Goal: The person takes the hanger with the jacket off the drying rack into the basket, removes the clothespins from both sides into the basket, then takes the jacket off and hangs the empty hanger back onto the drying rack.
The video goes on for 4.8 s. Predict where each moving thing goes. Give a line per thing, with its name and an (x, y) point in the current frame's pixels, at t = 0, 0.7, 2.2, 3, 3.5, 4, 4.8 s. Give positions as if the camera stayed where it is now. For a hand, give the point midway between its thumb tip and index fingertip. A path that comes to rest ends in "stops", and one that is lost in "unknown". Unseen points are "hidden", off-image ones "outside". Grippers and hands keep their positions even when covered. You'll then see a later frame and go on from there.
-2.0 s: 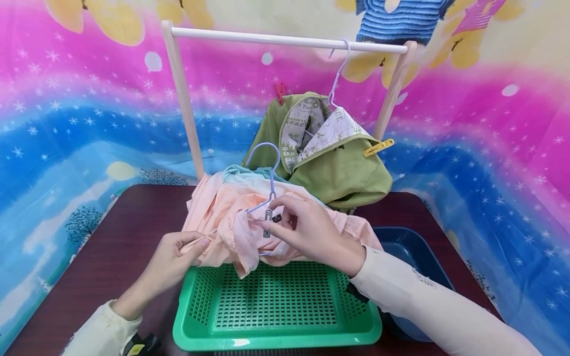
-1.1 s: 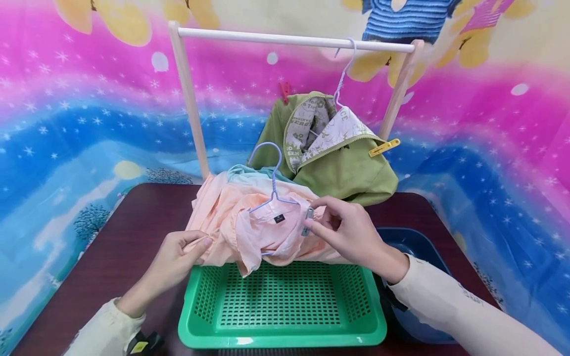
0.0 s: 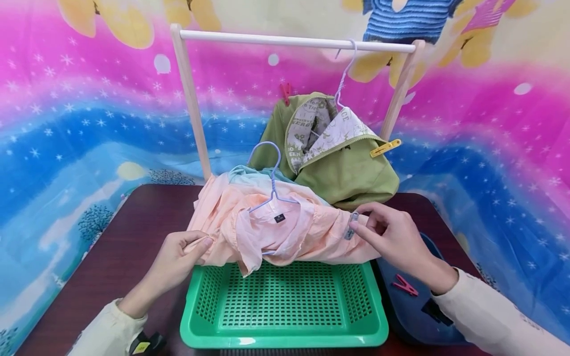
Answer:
gray clothespin: (351, 226) (374, 227) (406, 252) (406, 265) (403, 272) (403, 272) (408, 275)
right hand: (356, 221) (380, 223) (405, 250) (407, 273) (404, 275) (402, 272) (406, 259)

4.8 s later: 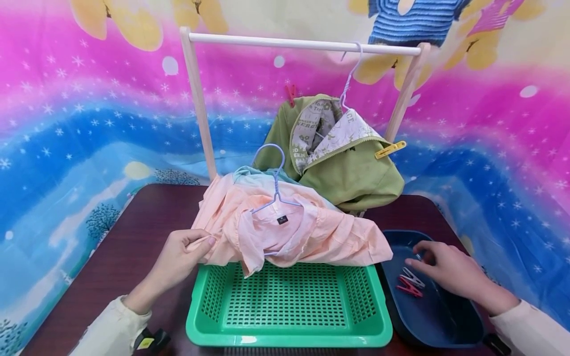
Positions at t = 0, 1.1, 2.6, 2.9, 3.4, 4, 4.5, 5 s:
blue wire hanger: (278, 202) (280, 202) (279, 200) (274, 192) (275, 190) (272, 187) (270, 187) (267, 187)
left hand: (217, 244) (215, 242) (217, 238) (213, 234) (213, 233) (209, 230) (202, 229) (199, 229)
right hand: (410, 261) (370, 244) (341, 223) (349, 209) (339, 203) (343, 206) (362, 199) (353, 214)

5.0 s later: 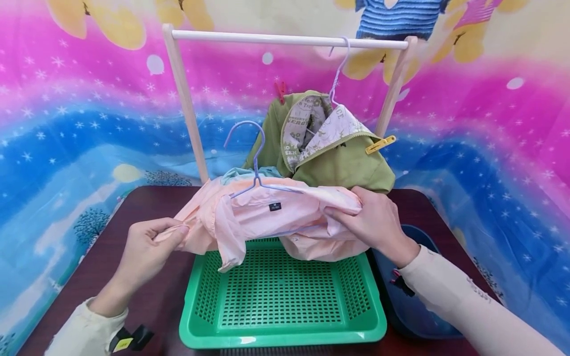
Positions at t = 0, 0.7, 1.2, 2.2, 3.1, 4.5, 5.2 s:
peach and light blue jacket: (273, 217) (273, 217) (272, 218) (274, 225) (269, 227) (272, 236) (277, 238)
blue wire hanger: (257, 186) (261, 189) (256, 191) (261, 202) (242, 188) (272, 209) (288, 210)
left hand: (189, 231) (188, 232) (182, 232) (181, 237) (170, 233) (199, 240) (216, 237)
right hand: (345, 210) (350, 196) (354, 219) (363, 234) (328, 250) (342, 227) (327, 230)

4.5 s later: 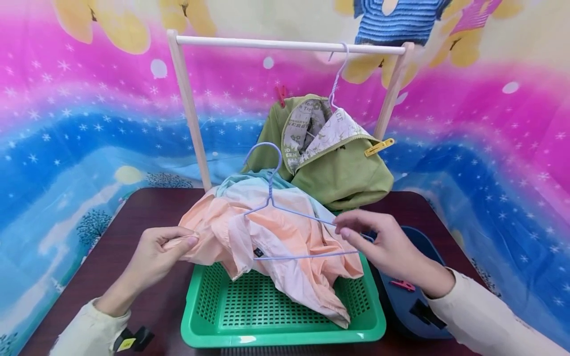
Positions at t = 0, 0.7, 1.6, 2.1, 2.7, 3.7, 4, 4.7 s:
blue wire hanger: (271, 211) (287, 212) (287, 210) (284, 211) (281, 208) (308, 201) (316, 199) (326, 197)
left hand: (199, 241) (216, 238) (230, 211) (248, 220) (255, 213) (215, 213) (210, 211) (200, 204)
right hand: (341, 229) (326, 232) (324, 233) (321, 234) (318, 233) (347, 224) (355, 222) (362, 221)

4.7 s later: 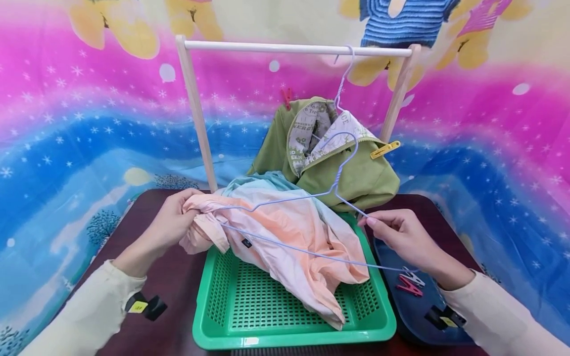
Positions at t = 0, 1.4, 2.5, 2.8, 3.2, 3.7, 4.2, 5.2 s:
peach and light blue jacket: (283, 237) (282, 248) stops
blue wire hanger: (331, 199) (337, 188) (334, 189) (331, 184) (325, 170) (314, 153) (308, 134) (304, 100)
left hand: (207, 205) (275, 296) (270, 297) (268, 284) (264, 272) (262, 261) stops
right hand: (367, 224) (372, 216) (367, 216) (366, 212) (361, 197) (348, 178) (339, 159) (330, 123)

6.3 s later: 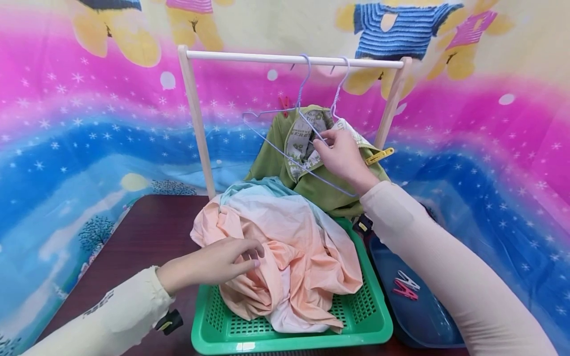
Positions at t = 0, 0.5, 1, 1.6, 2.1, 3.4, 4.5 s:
left hand: (263, 262) (259, 246) (236, 207) (226, 198) (231, 199) (228, 187) (251, 274)
right hand: (319, 138) (329, 134) (298, 181) (292, 198) (292, 198) (299, 190) (304, 257)

